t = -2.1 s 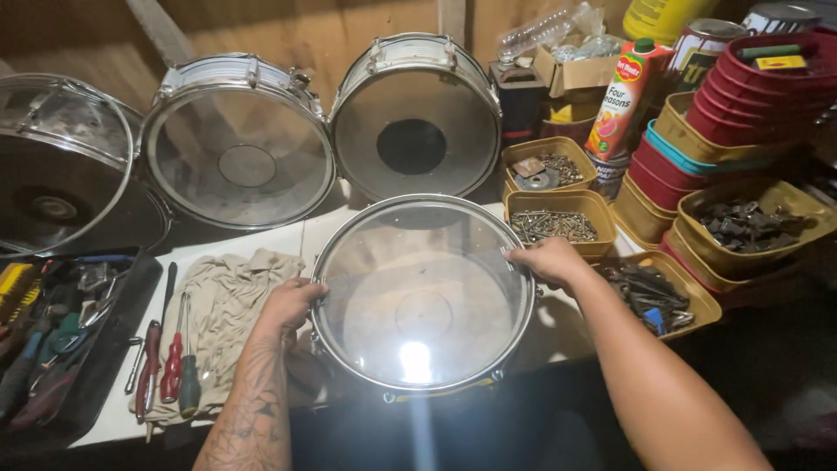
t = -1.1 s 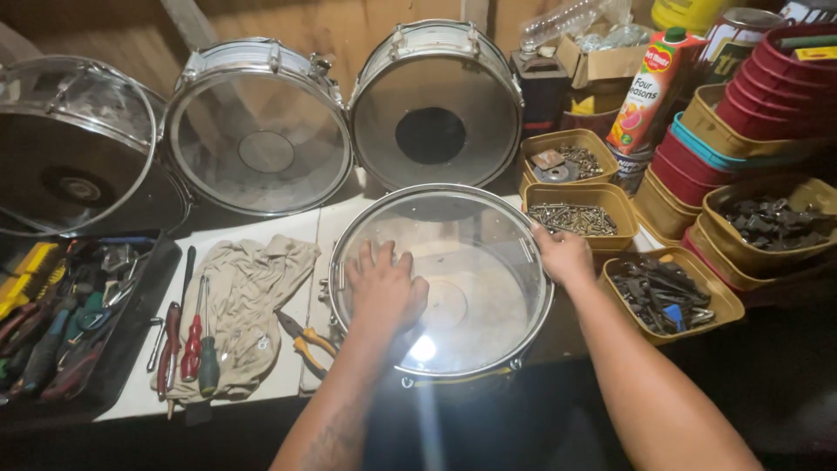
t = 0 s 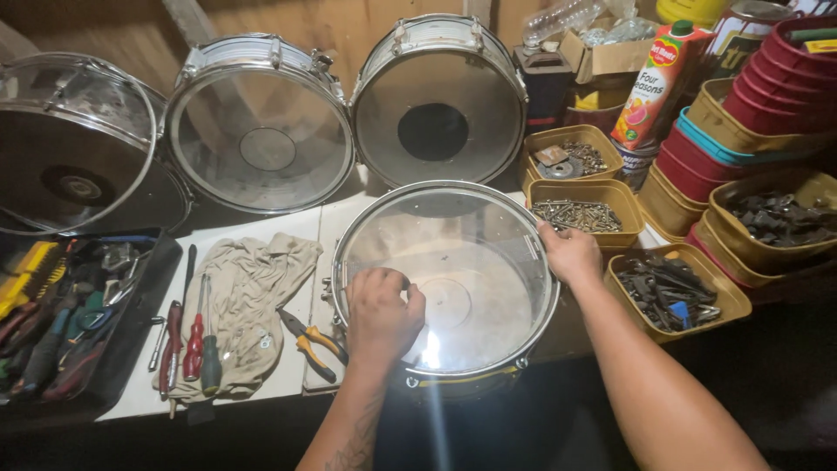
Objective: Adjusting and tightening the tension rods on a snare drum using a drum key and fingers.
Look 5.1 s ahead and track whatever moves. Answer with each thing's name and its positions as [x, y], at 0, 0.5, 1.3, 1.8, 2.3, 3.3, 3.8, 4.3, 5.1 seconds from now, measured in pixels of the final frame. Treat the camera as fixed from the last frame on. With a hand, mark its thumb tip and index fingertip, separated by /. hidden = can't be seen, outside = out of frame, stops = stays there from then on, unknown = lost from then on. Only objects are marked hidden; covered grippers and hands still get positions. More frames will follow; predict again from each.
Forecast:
snare drum with clear head and snare wires: [446, 284] [444, 283] [449, 286] [434, 290] [467, 277] [447, 281] stops
left hand: [412, 289]/[407, 290] [413, 288]/[407, 289] [445, 295]/[419, 261] [440, 295]/[400, 254] [450, 299]/[414, 269] [454, 302]/[415, 271] [443, 297]/[420, 301] stops
right hand: [538, 224]/[552, 239] [540, 222]/[552, 239] [511, 234]/[531, 233] unknown

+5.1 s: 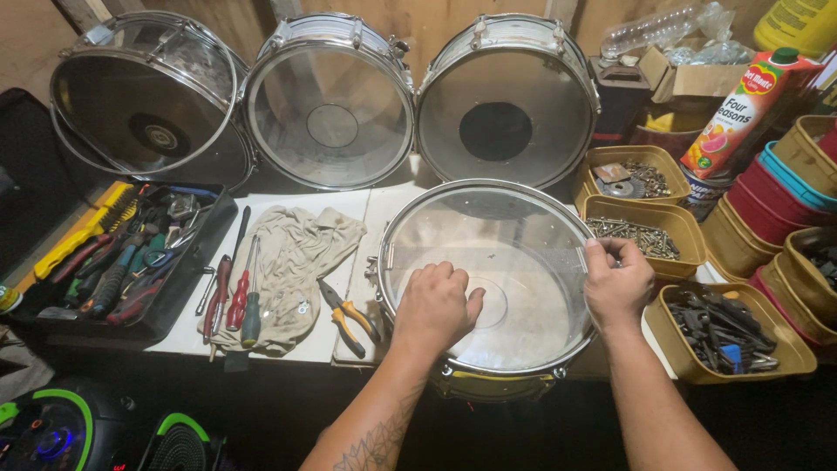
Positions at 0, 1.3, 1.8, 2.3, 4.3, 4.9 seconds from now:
left hand: [480, 293]/[461, 292] [478, 292]/[459, 293] [356, 267]/[364, 253] [360, 291]/[369, 266] [490, 441]/[485, 447] [416, 383]/[441, 362]
right hand: [593, 244]/[599, 244] [611, 240]/[611, 243] [608, 236]/[612, 240] [606, 236]/[611, 241] [493, 448]/[478, 424] [522, 294]/[525, 282]

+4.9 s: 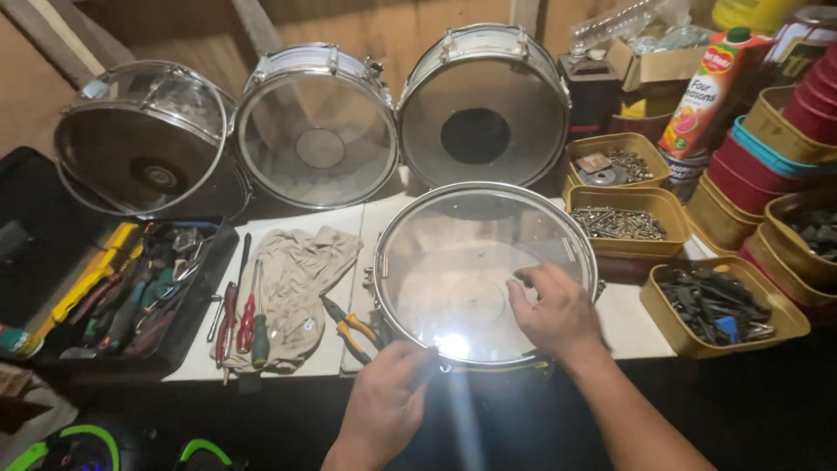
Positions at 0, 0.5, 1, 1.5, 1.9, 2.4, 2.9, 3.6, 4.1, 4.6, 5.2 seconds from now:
left hand: [419, 380]/[440, 357] [426, 379]/[456, 374] [468, 357]/[443, 358] [458, 376]/[449, 354] [455, 382]/[448, 356] [454, 378]/[443, 347] [448, 380]/[444, 343] [447, 380]/[445, 343] [457, 351]/[451, 331] [448, 383]/[447, 352] [461, 396]/[456, 356]
right hand: [514, 287]/[516, 276] [520, 283]/[522, 279] [520, 281]/[524, 279] [519, 281]/[522, 279] [492, 297]/[504, 269] [489, 285]/[506, 260] [491, 279]/[509, 249] [493, 282]/[509, 264] [492, 286]/[510, 272] stops

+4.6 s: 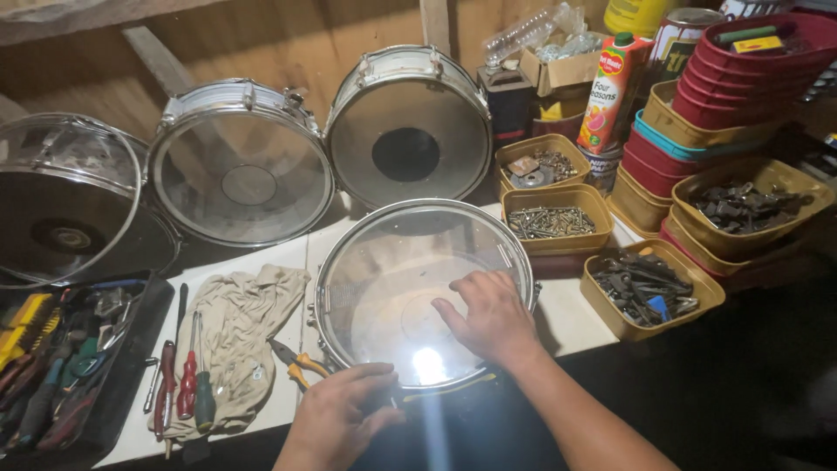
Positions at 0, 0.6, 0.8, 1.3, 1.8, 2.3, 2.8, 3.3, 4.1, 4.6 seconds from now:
left hand: [401, 414]/[396, 382] [414, 427]/[404, 386] [418, 390]/[382, 392] [416, 417]/[406, 404] [380, 369]/[386, 358] [381, 364]/[383, 344] [412, 372]/[390, 366] [410, 408]/[392, 387] [403, 401]/[391, 389] [381, 378]/[386, 375]

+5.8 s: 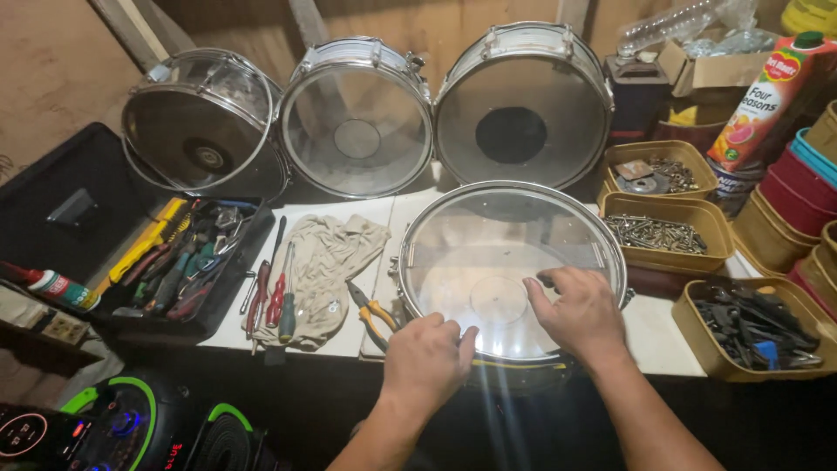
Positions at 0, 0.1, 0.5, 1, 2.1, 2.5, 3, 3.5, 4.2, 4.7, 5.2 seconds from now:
left hand: [474, 332]/[451, 346] [476, 339]/[449, 350] [394, 279]/[395, 274] [393, 288]/[396, 286] [410, 278]/[399, 273] [397, 275]/[396, 267] [385, 273]/[393, 269] [391, 265]/[394, 264] [422, 280]/[412, 286] [397, 294]/[388, 297] [409, 279]/[402, 275]

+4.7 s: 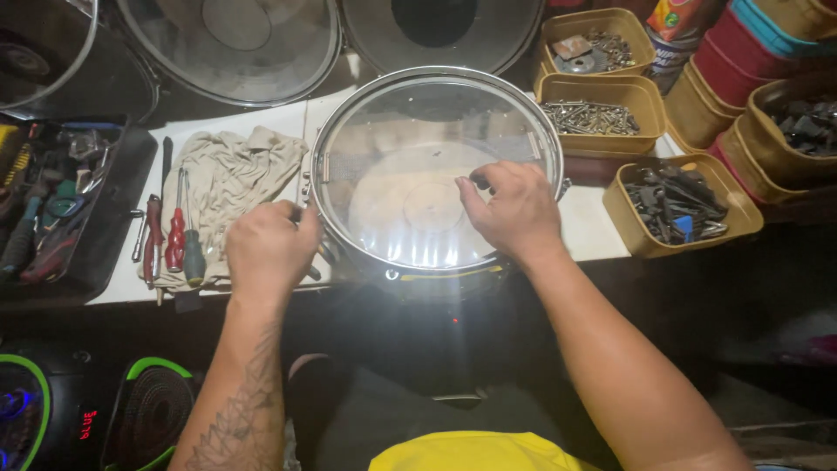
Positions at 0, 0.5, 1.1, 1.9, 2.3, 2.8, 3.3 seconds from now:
pliers with orange and black handles: [303, 248] [303, 248] [303, 248] [264, 236] [272, 231] [278, 233] [288, 232]
left hand: [309, 216]/[300, 221] [320, 197]/[313, 193] [264, 170]/[258, 166] [264, 255]/[274, 247] [296, 222]/[282, 225] [289, 217]/[285, 219] [289, 191]/[273, 203]
right hand: [460, 182]/[473, 179] [461, 183]/[473, 180] [512, 233]/[579, 193] [533, 206]/[561, 174] [537, 206]/[567, 174] [537, 211]/[566, 180] [531, 218]/[567, 186]

